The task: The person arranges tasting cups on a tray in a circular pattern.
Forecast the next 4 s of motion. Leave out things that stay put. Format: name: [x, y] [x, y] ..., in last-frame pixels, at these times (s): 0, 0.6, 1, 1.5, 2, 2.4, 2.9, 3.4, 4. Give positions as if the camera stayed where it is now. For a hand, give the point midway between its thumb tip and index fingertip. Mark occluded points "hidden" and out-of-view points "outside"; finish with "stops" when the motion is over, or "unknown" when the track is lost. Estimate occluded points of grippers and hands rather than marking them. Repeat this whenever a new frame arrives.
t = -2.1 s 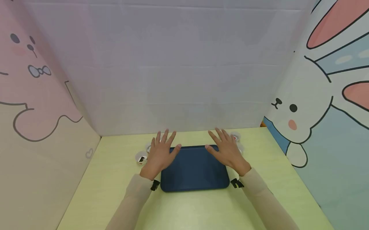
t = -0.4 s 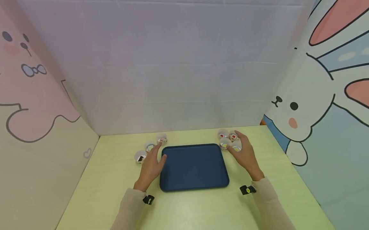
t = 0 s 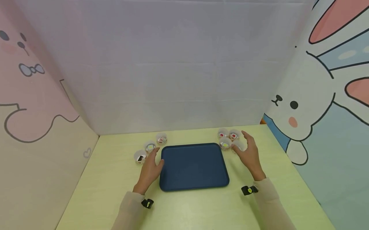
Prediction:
left hand: [160, 153] [160, 158] [160, 160] [160, 162] [160, 165] stops
right hand: [237, 138] [241, 140] [243, 141] [244, 143] [243, 145] [240, 145] stops

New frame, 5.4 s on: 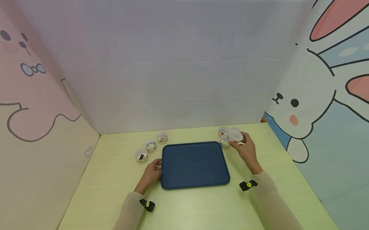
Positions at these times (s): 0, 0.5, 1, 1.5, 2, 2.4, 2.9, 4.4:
small white tasting cup with yellow contents: [235, 137] [228, 136] [215, 135] [205, 136] [198, 140] [196, 142] [195, 145] [192, 147]
right hand: [233, 137] [226, 135] [214, 135] [203, 136] [196, 140] [193, 142] [194, 144] [192, 146]

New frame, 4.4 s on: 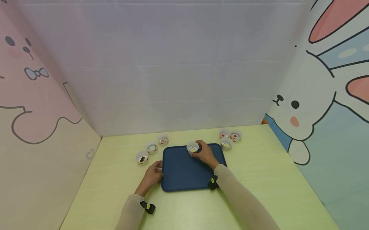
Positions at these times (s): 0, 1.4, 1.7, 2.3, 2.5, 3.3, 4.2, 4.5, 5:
right hand: [192, 148] [206, 139] [211, 140] [225, 138] [226, 137] [228, 140] [232, 140] stops

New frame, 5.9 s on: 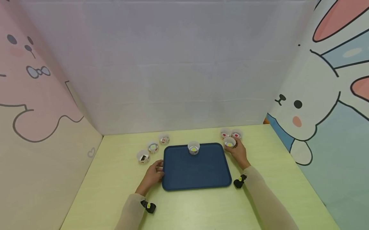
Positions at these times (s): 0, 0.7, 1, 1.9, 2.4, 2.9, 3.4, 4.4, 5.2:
small white tasting cup with yellow contents: [229, 143] [230, 143] [231, 143] [229, 138] [226, 137] [221, 139] [216, 144] [209, 151] [206, 154]
right hand: [228, 141] [227, 142] [229, 142] [227, 137] [223, 136] [218, 138] [213, 143] [207, 152] [205, 153]

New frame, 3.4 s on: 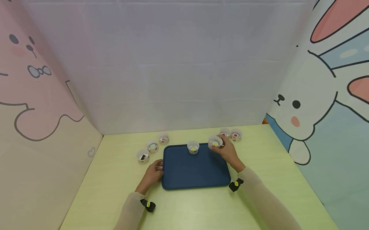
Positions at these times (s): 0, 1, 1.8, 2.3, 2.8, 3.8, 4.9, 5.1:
small white tasting cup with yellow contents: [215, 143] [209, 151] [205, 153] stops
right hand: [213, 142] [206, 151] [204, 153] [203, 153] [203, 153] [206, 150] [221, 135] [224, 133]

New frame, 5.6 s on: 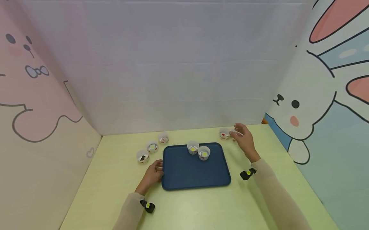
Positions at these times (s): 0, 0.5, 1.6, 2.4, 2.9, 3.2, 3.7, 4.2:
right hand: [232, 128] [237, 126] [239, 132] [235, 132] [235, 133] [234, 134] [235, 135] [238, 134]

